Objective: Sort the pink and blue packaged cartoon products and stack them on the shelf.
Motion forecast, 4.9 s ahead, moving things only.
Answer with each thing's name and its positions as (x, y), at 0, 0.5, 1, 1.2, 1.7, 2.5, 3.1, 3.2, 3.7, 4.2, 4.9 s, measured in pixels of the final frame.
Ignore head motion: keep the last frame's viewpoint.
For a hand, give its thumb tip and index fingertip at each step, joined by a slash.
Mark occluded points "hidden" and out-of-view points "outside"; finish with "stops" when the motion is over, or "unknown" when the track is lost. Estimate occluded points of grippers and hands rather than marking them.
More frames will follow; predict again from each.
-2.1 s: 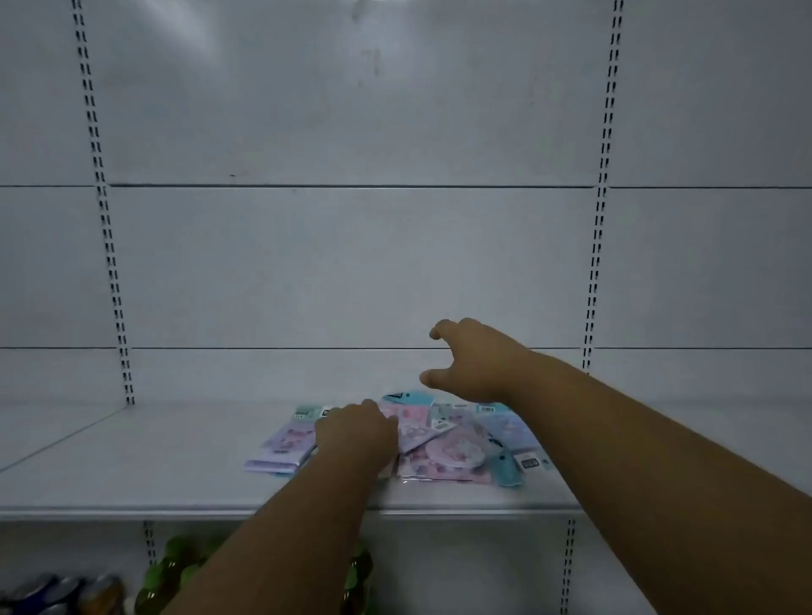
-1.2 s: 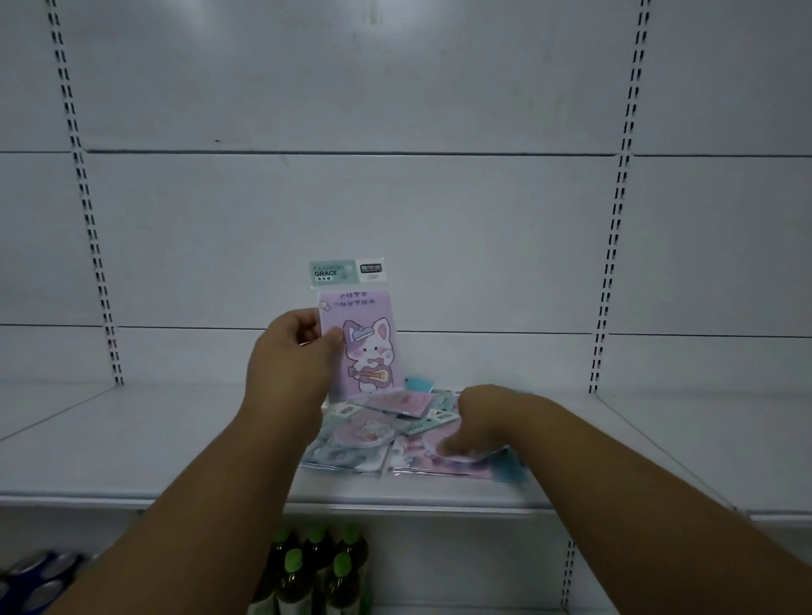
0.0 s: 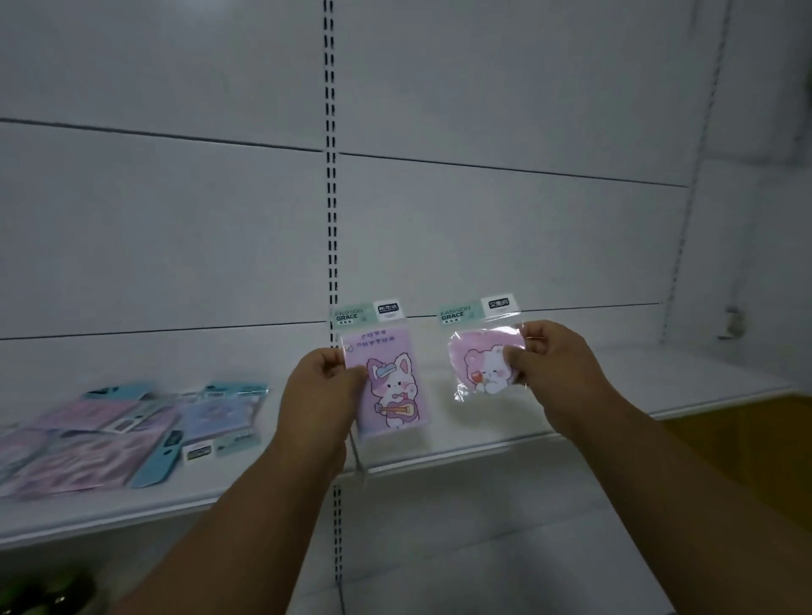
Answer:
purple bunny notebook: (383, 378) (436, 387) (429, 400) stops
pink heart-shaped memo pad: (485, 359) (493, 334) (487, 333) (499, 339) (540, 376) hidden hidden hidden hidden hidden (536, 382)
blue cartoon notebook: (218, 420) (218, 420) (218, 420) (218, 420) (218, 420) (218, 420) (218, 420) (233, 415) (209, 391) (66, 344) (53, 358)
pink unicorn notebook pack: (239, 394) (239, 394) (239, 394) (239, 394) (239, 394) (239, 394) (239, 394) (239, 394) (239, 394) (219, 423) (213, 372)
left hand: (360, 375)/(363, 366) (419, 378)/(416, 379) (413, 394)/(397, 385) (453, 317)/(458, 337) (517, 366)/(511, 370) (368, 380)/(345, 378) (193, 395)/(164, 404) (219, 395)/(177, 408) (196, 386)/(160, 362) (57, 350)/(36, 325) (12, 370)/(3, 360)
right hand: (506, 352)/(506, 338) (509, 332)/(504, 321) (503, 330)/(498, 318) (518, 334)/(512, 325) (554, 369)/(565, 366) (390, 317)/(389, 289) (207, 349)/(221, 322) (219, 346)/(230, 321) (215, 331)/(223, 314) (191, 401)/(211, 391) (212, 379)/(248, 352)

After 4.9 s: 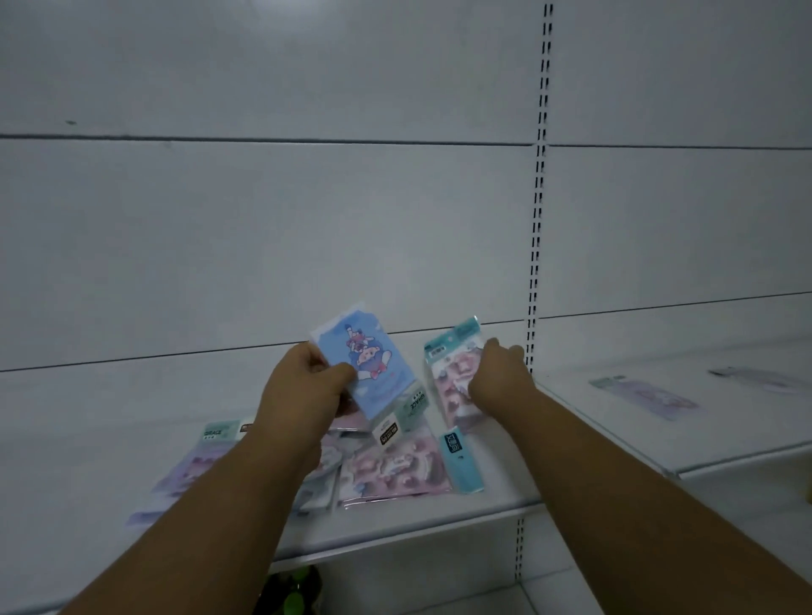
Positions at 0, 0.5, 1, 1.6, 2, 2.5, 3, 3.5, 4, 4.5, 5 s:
blue cartoon notebook: (367, 364) (515, 350) (643, 363) (640, 392) (631, 393) stops
pink unicorn notebook pack: (459, 374) (635, 342) (773, 350) (729, 343) (743, 340) outside outside stops
pink cartoon girl notebook: (351, 422) (351, 422) (351, 422) (351, 422) (351, 422) (351, 422) (351, 422) (351, 422) (351, 422) (363, 413) (336, 411)
left hand: (349, 376)/(342, 367) (482, 345)/(485, 347) (639, 357)/(630, 356) (661, 384)/(620, 389) (692, 320)/(689, 332) (791, 326)/(797, 331) (793, 346)/(777, 347) (725, 349)/(693, 345) (505, 438)/(475, 428) (363, 400)/(333, 398) (311, 381)/(293, 361)
right hand: (470, 381)/(490, 353) (667, 346)/(664, 327) (809, 357)/(802, 335) (754, 347)/(747, 328) (768, 341)/(759, 324) outside outside (754, 306)/(736, 281) (539, 361)/(519, 319) (424, 348)/(419, 326) (373, 366)/(376, 344)

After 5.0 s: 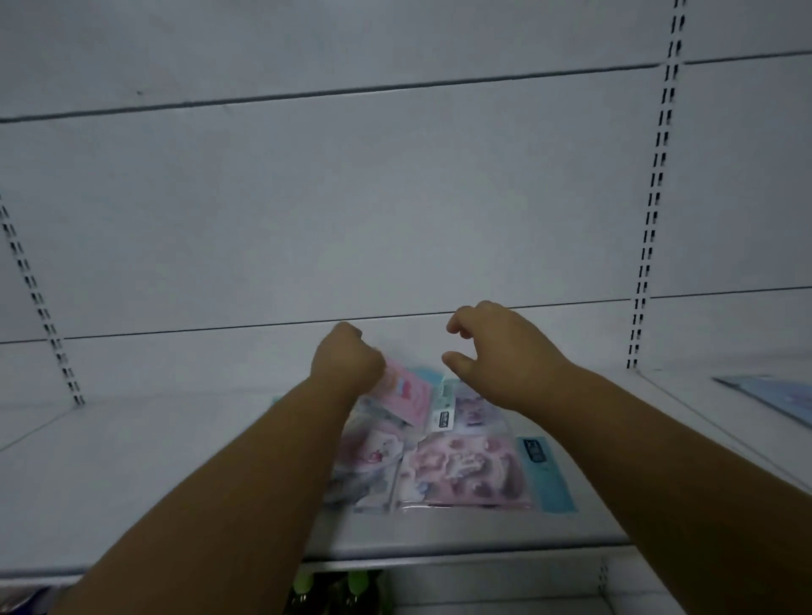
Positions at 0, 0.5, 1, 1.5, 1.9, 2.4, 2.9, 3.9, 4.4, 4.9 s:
pink cartoon girl notebook: (401, 393) (233, 364) (315, 388) (755, 370) outside outside stops
pink heart-shaped memo pad: (372, 446) (344, 437) (416, 396) outside outside outside outside hidden hidden hidden
left hand: (374, 361)/(357, 337) (221, 389)/(221, 377) (303, 420)/(294, 393) (715, 374)/(733, 383) outside outside outside (715, 404)/(669, 388) (440, 425)/(413, 414) (412, 399)/(372, 383)
right hand: (440, 351)/(445, 324) (322, 470)/(368, 435) (426, 385)/(429, 384) outside outside outside outside (800, 321)/(765, 276) (492, 366)/(492, 327) (445, 345)/(447, 321)

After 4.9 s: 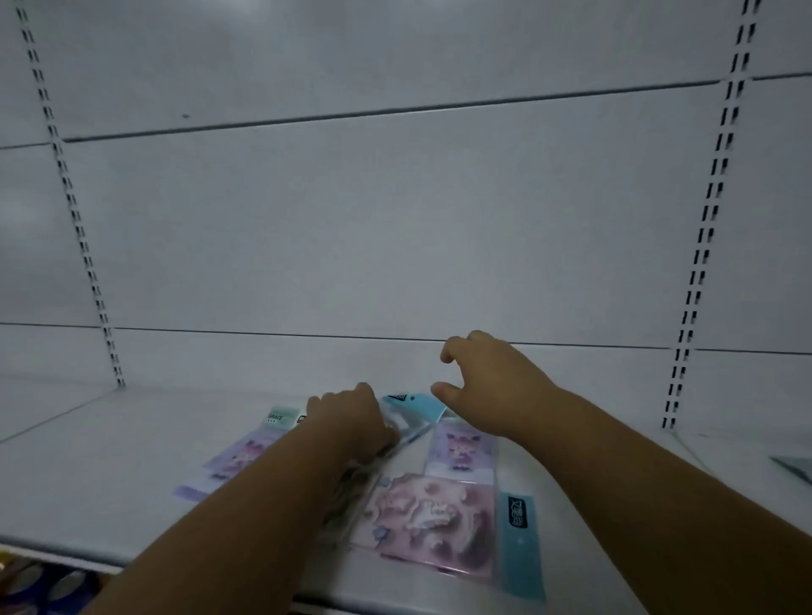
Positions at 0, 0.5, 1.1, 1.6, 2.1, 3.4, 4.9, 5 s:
blue mermaid notebook pack: (401, 420) (351, 357) (300, 390) (708, 426) outside outside hidden hidden
purple cartoon girl notebook: (462, 450) (446, 446) (445, 401) outside outside outside stops
left hand: (402, 429)/(368, 406) (339, 353)/(330, 349) (276, 386)/(277, 378) (680, 431)/(664, 416) outside outside (433, 537)/(406, 492) (431, 512)/(410, 463)
right hand: (431, 380)/(442, 354) (427, 433)/(455, 421) (447, 413)/(456, 396) outside outside outside (472, 447)/(463, 379) (448, 422)/(443, 369)

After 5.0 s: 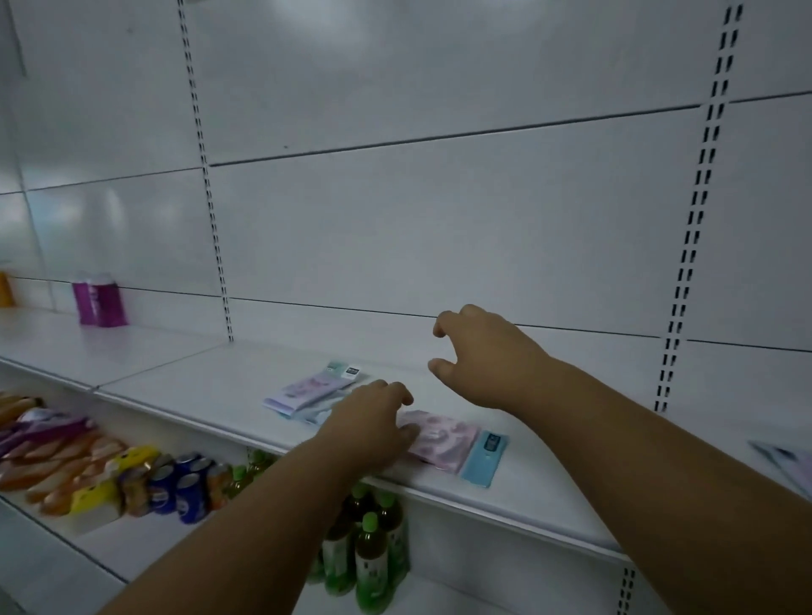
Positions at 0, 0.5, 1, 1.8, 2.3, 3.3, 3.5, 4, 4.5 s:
pink unicorn notebook pack: (447, 444) (446, 412) (278, 314) (330, 341) (640, 370) outside outside outside hidden
blue mermaid notebook pack: (320, 411) (320, 411) (320, 411) (417, 369) outside outside outside outside outside
left hand: (420, 423)/(413, 394) (437, 407)/(426, 386) (255, 309)/(269, 316) (309, 340)/(322, 344) (605, 389)/(616, 384) outside outside outside outside
right hand: (427, 354)/(433, 324) (433, 356)/(451, 334) (320, 410)/(361, 385) (446, 361)/(451, 366) outside unknown

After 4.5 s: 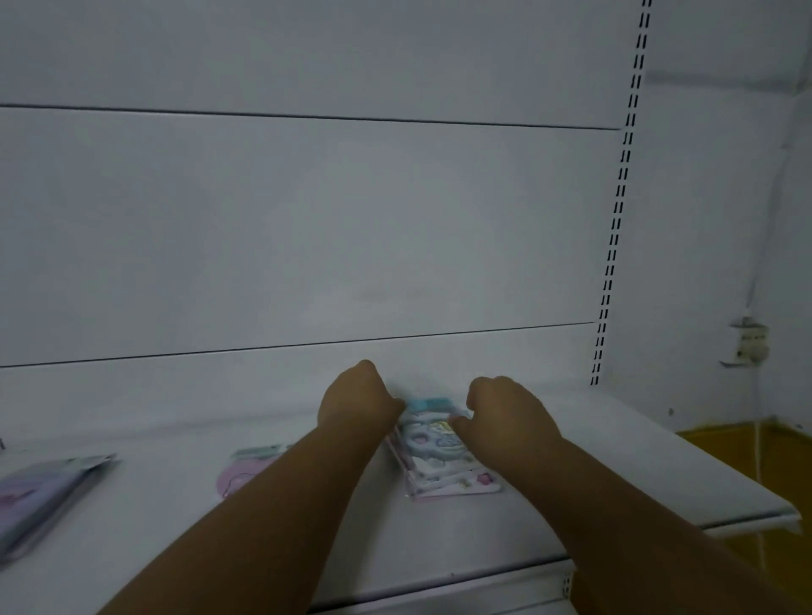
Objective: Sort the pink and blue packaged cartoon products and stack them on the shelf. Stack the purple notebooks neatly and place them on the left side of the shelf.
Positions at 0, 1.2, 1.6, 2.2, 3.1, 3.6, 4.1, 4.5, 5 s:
left hand: (401, 398)/(376, 387) outside outside outside outside outside outside outside outside
right hand: (447, 412)/(469, 415) outside outside outside outside outside outside outside outside/(5, 504)

